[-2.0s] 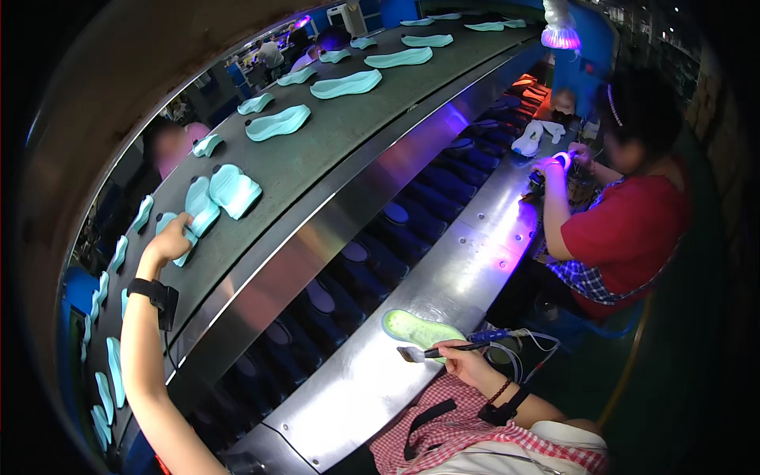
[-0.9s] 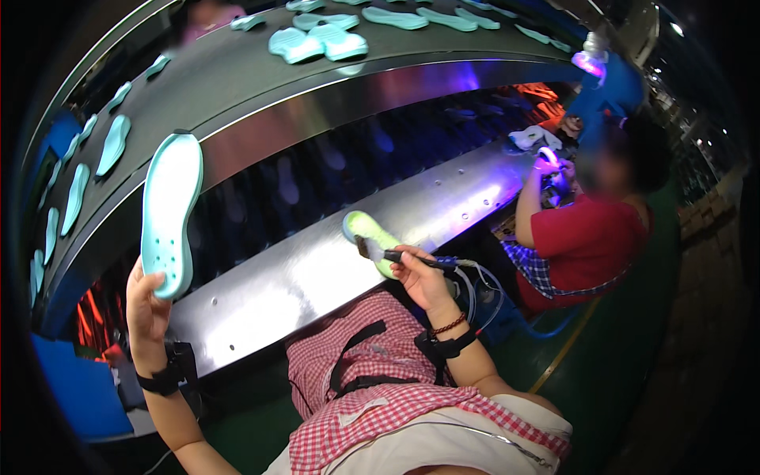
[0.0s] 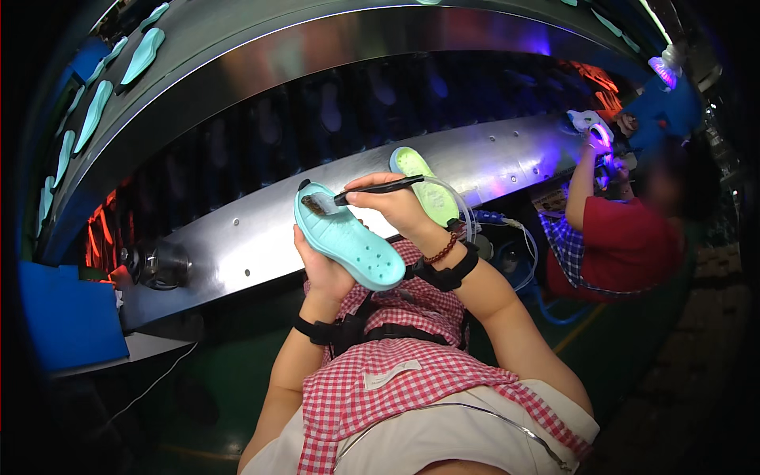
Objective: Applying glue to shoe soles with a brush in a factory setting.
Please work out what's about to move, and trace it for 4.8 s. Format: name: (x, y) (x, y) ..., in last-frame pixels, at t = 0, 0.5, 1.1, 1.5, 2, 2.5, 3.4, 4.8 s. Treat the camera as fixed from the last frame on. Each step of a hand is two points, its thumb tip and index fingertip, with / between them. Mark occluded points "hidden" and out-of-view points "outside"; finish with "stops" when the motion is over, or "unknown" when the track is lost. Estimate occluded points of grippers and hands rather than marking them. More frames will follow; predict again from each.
black-handled glue brush with feed tube: (362, 192) (383, 207) (386, 237) (391, 258) (391, 242) (432, 265) (394, 231) (380, 241)
turquoise shoe sole: (346, 239) (332, 245) (298, 224) (275, 224) (322, 192) (362, 245) (330, 244) (282, 198)
left hand: (298, 223)/(342, 203) (284, 223)/(337, 203) (239, 226)/(291, 186) (206, 237)/(261, 176) (275, 216)/(313, 197) (327, 236)/(349, 237) (276, 221)/(334, 199) (223, 223)/(287, 176)
right hand: (351, 199)/(345, 191) (372, 219)/(361, 206) (378, 254)/(366, 237) (387, 275)/(370, 261) (381, 261)/(365, 247) (421, 286)/(401, 280) (378, 241)/(372, 229) (385, 240)/(368, 231)

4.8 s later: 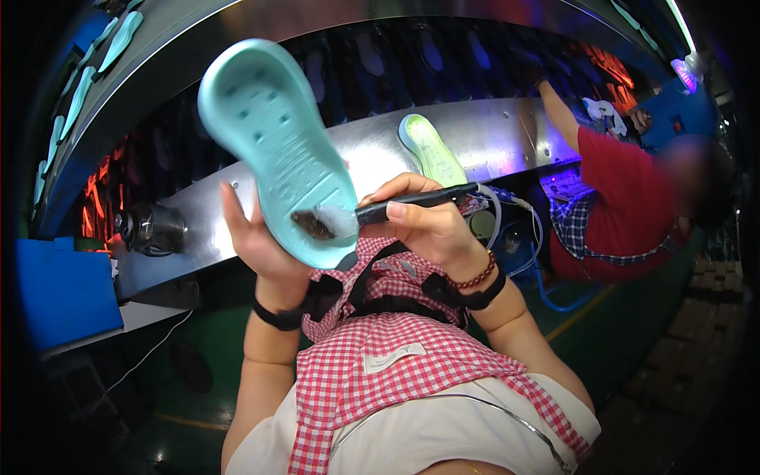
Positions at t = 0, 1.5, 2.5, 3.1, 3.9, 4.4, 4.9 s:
black-handled glue brush with feed tube: (389, 209) (438, 253) (389, 185) (393, 196) (433, 199) (458, 201) (465, 167)
turquoise shoe sole: (283, 157) (366, 218) (342, 171) (317, 154) (156, 7) stops
turquoise shoe sole: hidden hidden hidden outside outside outside (202, 89)
left hand: (216, 185)/(290, 133) (336, 199)/(356, 195) (305, 173)/(342, 167) (286, 157)/(315, 138) outside outside (186, 150)/(218, 113)
right hand: (395, 208)/(376, 197) (423, 263)/(403, 261) (380, 190)/(370, 185) (379, 191)/(367, 181) (435, 202)/(423, 190) (451, 209)/(450, 189) (459, 172)/(453, 155)

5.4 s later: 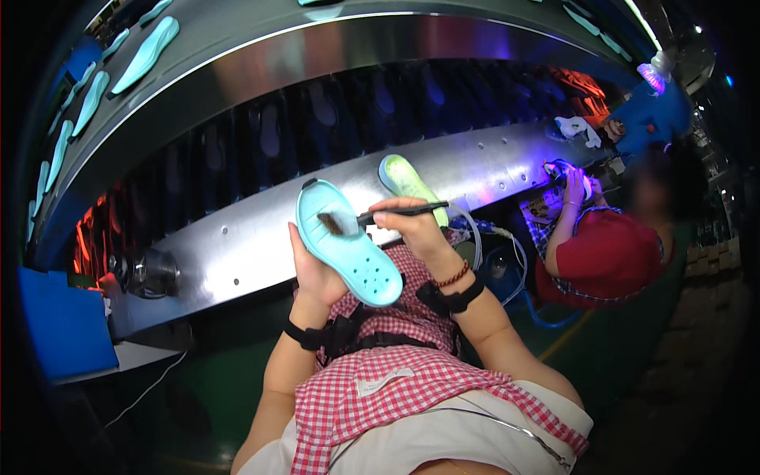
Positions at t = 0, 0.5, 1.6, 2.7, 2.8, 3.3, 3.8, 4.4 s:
black-handled glue brush with feed tube: (382, 215) (384, 258) (393, 246) (397, 292) (413, 293) (399, 281) (366, 261) (386, 256)
turquoise shoe sole: (346, 245) (316, 239) (274, 237) (364, 254) (354, 255) (315, 254) (315, 259) (276, 246)
left hand: (289, 227)/(336, 209) (267, 229)/(306, 207) (201, 252)/(249, 189) (322, 246)/(348, 233) (319, 248)/(346, 241) (251, 253)/(292, 243) (250, 238)/(309, 210) (199, 247)/(251, 189)
right hand: (378, 219)/(370, 209) (368, 271)/(357, 260) (385, 270)/(373, 255) (402, 305)/(383, 299) (410, 307)/(391, 304) (400, 294)/(388, 283) (358, 275)/(348, 259) (368, 292)/(353, 274)

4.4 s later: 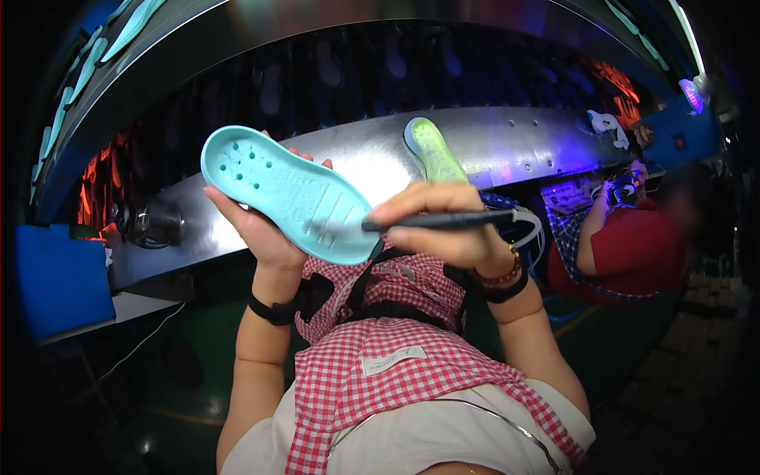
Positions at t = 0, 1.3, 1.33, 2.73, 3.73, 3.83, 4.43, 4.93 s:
black-handled glue brush with feed tube: (416, 222) (393, 250) (398, 261) (394, 214) (360, 216) (359, 227) (390, 185) (435, 182)
turquoise shoe sole: (291, 197) (298, 130) (300, 132) (354, 190) (323, 182) (320, 180) (323, 184) (167, 30)
left hand: (203, 194)/(268, 133) (234, 165)/(293, 128) (238, 160)/(297, 127) (313, 187)/(345, 183) (303, 180)/(325, 174) (295, 179)/(320, 174) (289, 187)/(328, 179) (112, 58)/(160, 15)
right hand: (390, 260)/(376, 238) (386, 266)/(370, 250) (387, 282)/(371, 267) (389, 231)/(373, 218) (354, 224)/(350, 196) (358, 233)/(347, 209) (388, 178)/(378, 168) (488, 173)/(453, 168)

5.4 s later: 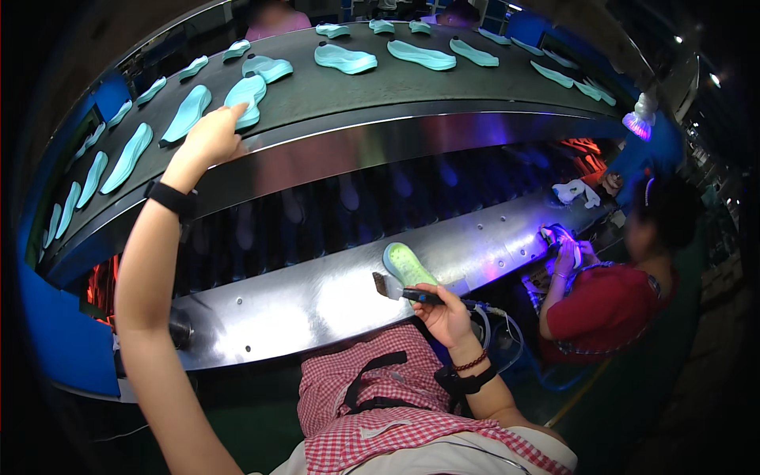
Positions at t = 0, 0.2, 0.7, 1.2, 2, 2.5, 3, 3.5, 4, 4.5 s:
black-handled glue brush with feed tube: (416, 294) (413, 295) (429, 291) (430, 292) (413, 289) (362, 305) (373, 347) (373, 315) (379, 356) (371, 330)
turquoise shoe sole: (246, 100) (242, 95) (262, 70) (349, 79) (217, 305) (334, 331) (312, 324) (324, 324) (279, 318) (295, 287)
left hand: (239, 131)/(238, 103) (220, 122)/(222, 115) (239, 87)/(248, 79) (329, 98)/(317, 89) (206, 323)/(223, 291) (287, 313)/(337, 305) (271, 311)/(310, 295) (274, 310)/(318, 290) (224, 325)/(267, 280) (255, 316)/(298, 276)
right hand: (442, 287)/(419, 286) (438, 287)/(416, 286) (450, 288)/(433, 285) (431, 296)/(426, 284) (416, 288)/(410, 280) (358, 308)/(352, 299) (367, 359)/(357, 351) (363, 339)/(352, 328) (372, 362)/(358, 350) (380, 334)/(367, 323)

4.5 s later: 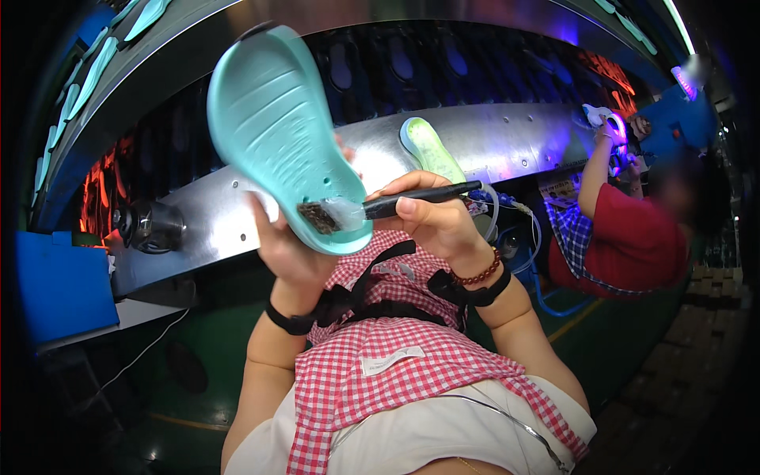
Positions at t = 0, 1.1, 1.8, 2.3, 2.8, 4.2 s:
black-handled glue brush with feed tube: (389, 205) (439, 240) (398, 197) (390, 244) (401, 217) (404, 251)
turquoise shoe sole: (289, 142) (350, 214) (332, 199) (298, 198) (273, 188) (311, 141)
left hand: (233, 189)/(294, 132) (293, 200)/(329, 206) (256, 184)/(322, 156) (222, 191)/(294, 151) (183, 203)/(265, 144) (253, 158)/(309, 139)
right hand: (402, 211)/(384, 195) (434, 251)/(418, 236) (381, 213)/(375, 197) (371, 259)/(359, 243) (393, 242)/(380, 223) (394, 272)/(375, 254)

